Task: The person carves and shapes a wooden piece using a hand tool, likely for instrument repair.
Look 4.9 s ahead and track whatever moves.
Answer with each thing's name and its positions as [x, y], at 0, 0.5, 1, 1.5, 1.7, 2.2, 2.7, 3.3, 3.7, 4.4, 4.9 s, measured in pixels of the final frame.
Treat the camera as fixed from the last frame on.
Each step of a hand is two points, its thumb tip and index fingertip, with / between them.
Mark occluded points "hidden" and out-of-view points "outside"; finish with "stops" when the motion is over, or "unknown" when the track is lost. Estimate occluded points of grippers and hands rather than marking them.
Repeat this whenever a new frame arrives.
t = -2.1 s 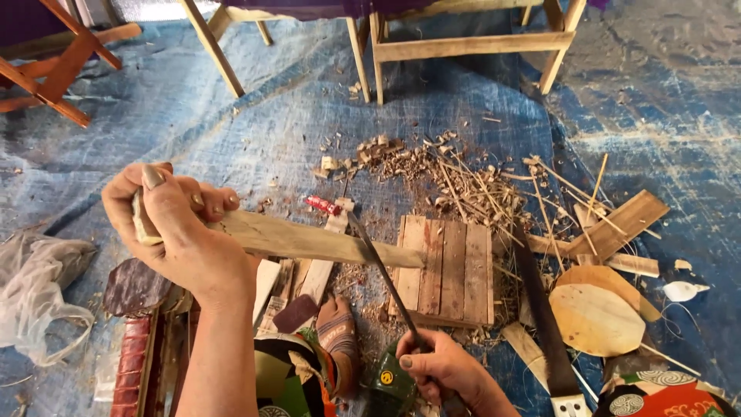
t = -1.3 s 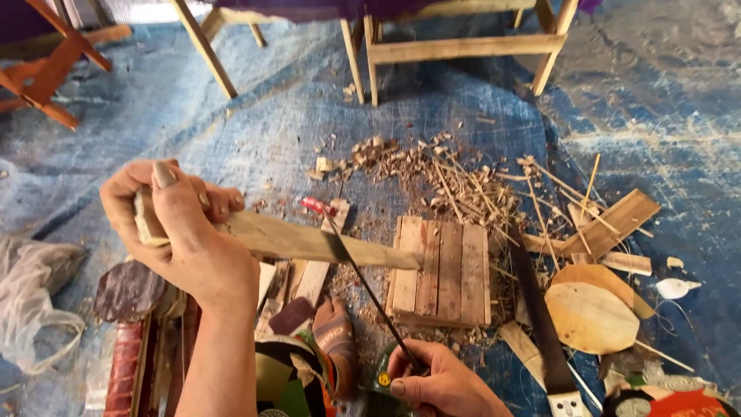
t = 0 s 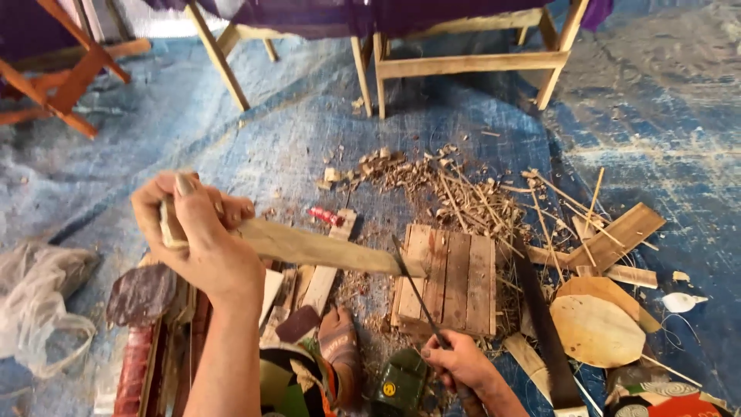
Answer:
long tapered wooden piece: [289, 244] [297, 239] [285, 253] [304, 247] [305, 245] [250, 212] [185, 251] [227, 217] [306, 243] [306, 231] [297, 243]
hooked machete knife: [426, 313] [504, 314] [512, 316] [493, 315] [512, 307] [516, 322] [516, 322] [516, 322] [516, 322] [391, 315] [388, 311]
slatted wooden block: [446, 281] [446, 281] [446, 281] [446, 281] [446, 281] [411, 264] [433, 268] [433, 277] stops
left hand: [184, 185]/[182, 185] [229, 167]/[220, 169] [229, 160]/[215, 165] [249, 159]/[245, 161] [253, 159]/[252, 160] [268, 155]/[250, 162] [215, 189]/[177, 193] [254, 164]/[233, 166] [263, 163]/[248, 158] [227, 158]/[219, 158] [171, 201]/[178, 193]
right hand: [426, 354]/[430, 353] [500, 336]/[498, 331] [520, 338]/[513, 332] [496, 336]/[494, 332] [511, 331]/[521, 335] [476, 280]/[482, 287] [484, 290]/[481, 284] [494, 308]/[490, 304] [521, 331]/[549, 310] [412, 406]/[420, 399] [400, 388]/[407, 379]

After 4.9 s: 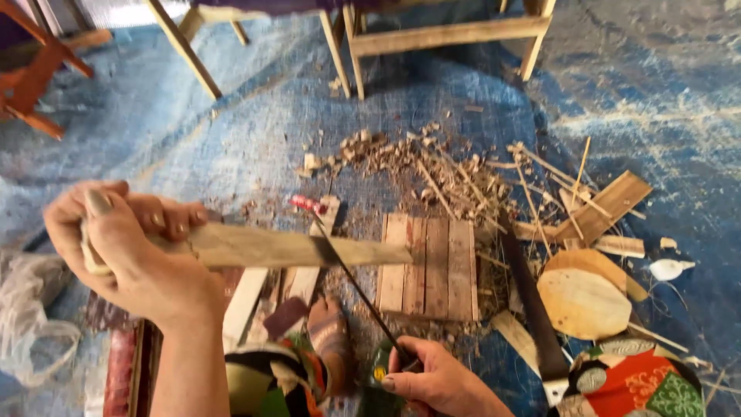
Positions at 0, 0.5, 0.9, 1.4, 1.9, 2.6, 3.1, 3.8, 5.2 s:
long tapered wooden piece: [261, 247] [250, 245] [254, 251] [250, 248] [247, 249] [247, 247] [247, 245] [249, 244] [236, 244]
hooked machete knife: [370, 307] [360, 309] [386, 315] [375, 311] [374, 310] [413, 301] [392, 300] [378, 304] [390, 308]
left hand: [104, 211]/[112, 202] [97, 197]/[114, 192] [124, 206]/[117, 199] [117, 202]/[115, 198] [125, 203]/[109, 188] [114, 188]/[111, 183] [117, 191]/[110, 188] [133, 183]/[127, 180] [96, 182]/[85, 179]
right hand: [387, 384]/[395, 374] [381, 394]/[388, 381] [392, 372]/[400, 367] [387, 381]/[395, 377] [391, 387]/[400, 379] [416, 347]/[424, 347] [400, 358]/[408, 356] [397, 385]/[406, 375] [396, 366]/[406, 362]

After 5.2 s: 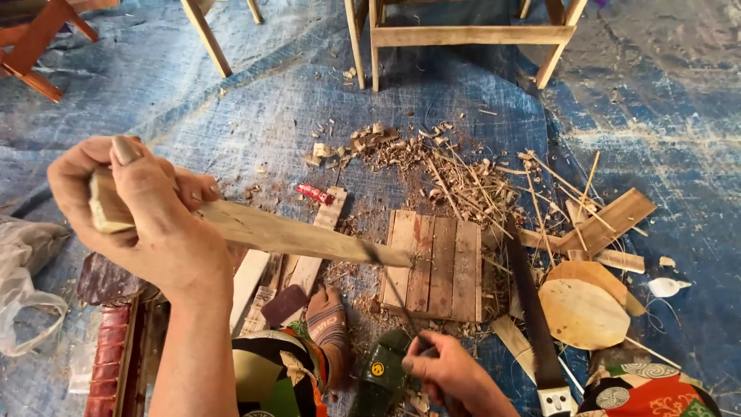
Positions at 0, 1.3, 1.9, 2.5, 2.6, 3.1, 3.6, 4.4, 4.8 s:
hooked machete knife: [402, 306] [391, 307] [393, 307] [390, 307] [410, 301] [417, 302] [410, 302] [404, 304] [392, 308]
left hand: [124, 153]/[113, 150] [144, 154]/[127, 155] [143, 154]/[123, 153] [145, 143]/[130, 151] [135, 156]/[124, 146] [139, 146]/[125, 148] [143, 149]/[132, 142] [121, 147]/[116, 151] [127, 153]/[114, 148]
right hand: [403, 364]/[413, 362] [401, 381]/[409, 374] [405, 382]/[412, 375] [403, 389]/[409, 381] [411, 354]/[419, 354] [418, 349]/[425, 349] [411, 352]/[417, 351] [407, 361]/[413, 358] [399, 377]/[407, 370]

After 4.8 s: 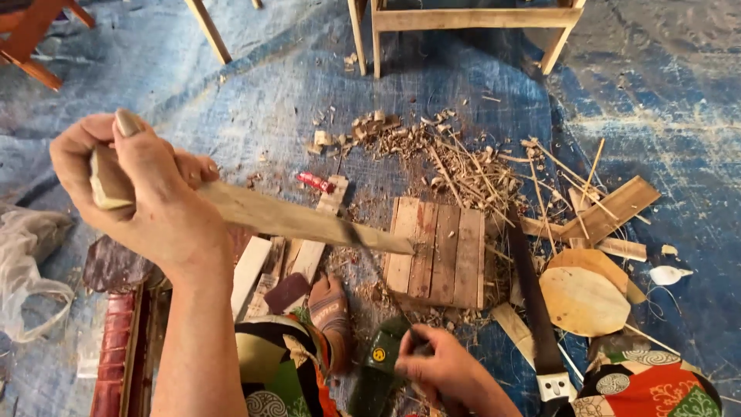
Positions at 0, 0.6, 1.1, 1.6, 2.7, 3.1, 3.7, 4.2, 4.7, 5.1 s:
long tapered wooden piece: [257, 212] [261, 219] [270, 220] [271, 221] [273, 223] [276, 219] [278, 226] stops
hooked machete knife: [393, 297] [387, 293] [413, 293] [417, 295] [391, 290] [398, 292] [394, 294] [395, 294] [394, 292] [401, 293]
left hand: [129, 137]/[117, 132] [129, 136]/[117, 137] [145, 147]/[130, 141] [145, 141]/[139, 137] [145, 145]/[135, 147] [157, 141]/[138, 144] [166, 144]/[143, 150] [171, 141]/[148, 147] [170, 140]/[139, 149] [171, 140]/[138, 147]
right hand: [400, 363]/[408, 356] [396, 363]/[405, 357] [412, 343]/[421, 342] [413, 335]/[421, 336] [402, 365]/[408, 356] [409, 364]/[414, 360] [402, 367]/[409, 363] [402, 364]/[412, 362] [404, 362]/[411, 357] [406, 354]/[416, 349]

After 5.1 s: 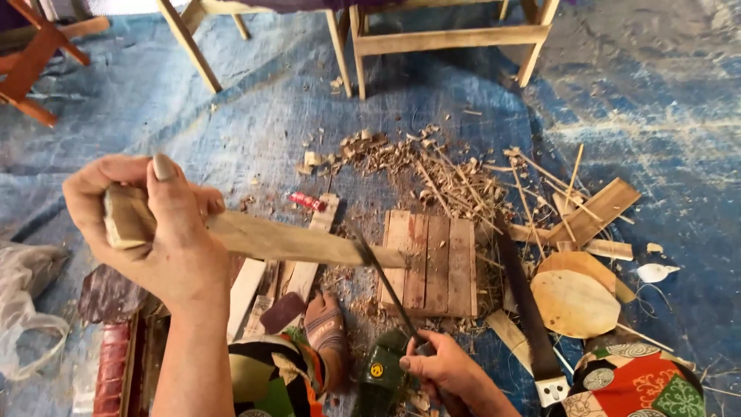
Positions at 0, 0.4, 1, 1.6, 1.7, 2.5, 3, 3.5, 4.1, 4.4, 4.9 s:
hooked machete knife: [395, 301] [384, 307] [371, 320] [390, 309] [387, 307] [381, 303] [394, 298] [402, 301] [397, 306] [400, 299] [413, 305]
left hand: [159, 163]/[129, 170] [166, 161]/[135, 168] [168, 180]/[138, 191] [189, 162]/[157, 171] [184, 165]/[151, 173] [176, 162]/[146, 170] [174, 162]/[138, 169] [171, 164]/[137, 168] [186, 178]/[153, 185] [194, 168]/[158, 170] [187, 180]/[154, 181]
right hand: [402, 362]/[413, 357] [399, 383]/[406, 376] [396, 406]/[403, 397] [405, 390]/[412, 381] [399, 380]/[405, 373] [400, 386]/[408, 379] [405, 369]/[415, 367] [406, 355]/[416, 352] [401, 363]/[412, 364] [407, 361]/[414, 358] [415, 348]/[423, 349]

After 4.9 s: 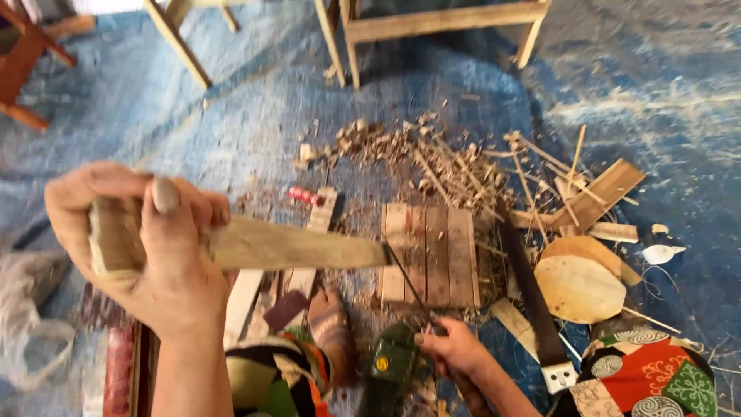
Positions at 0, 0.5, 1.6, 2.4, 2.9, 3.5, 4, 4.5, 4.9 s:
hooked machete knife: [417, 295] [390, 300] [380, 297] [385, 301] [390, 297] [402, 294] [411, 305] [401, 309] [387, 298]
left hand: [161, 183]/[126, 185] [152, 176]/[125, 180] [127, 166]/[98, 170] [148, 190]/[117, 198] [140, 182]/[106, 184] [146, 185]/[113, 184] [156, 200]/[125, 203] [160, 201]/[136, 201] [143, 170]/[116, 179]
right hand: [419, 339]/[428, 339] [401, 364]/[410, 361] [399, 376]/[410, 370] [398, 374]/[410, 373] [410, 372]/[418, 365] [408, 346]/[420, 347] [415, 351]/[425, 355] [405, 361]/[416, 360] [394, 359]/[403, 358]

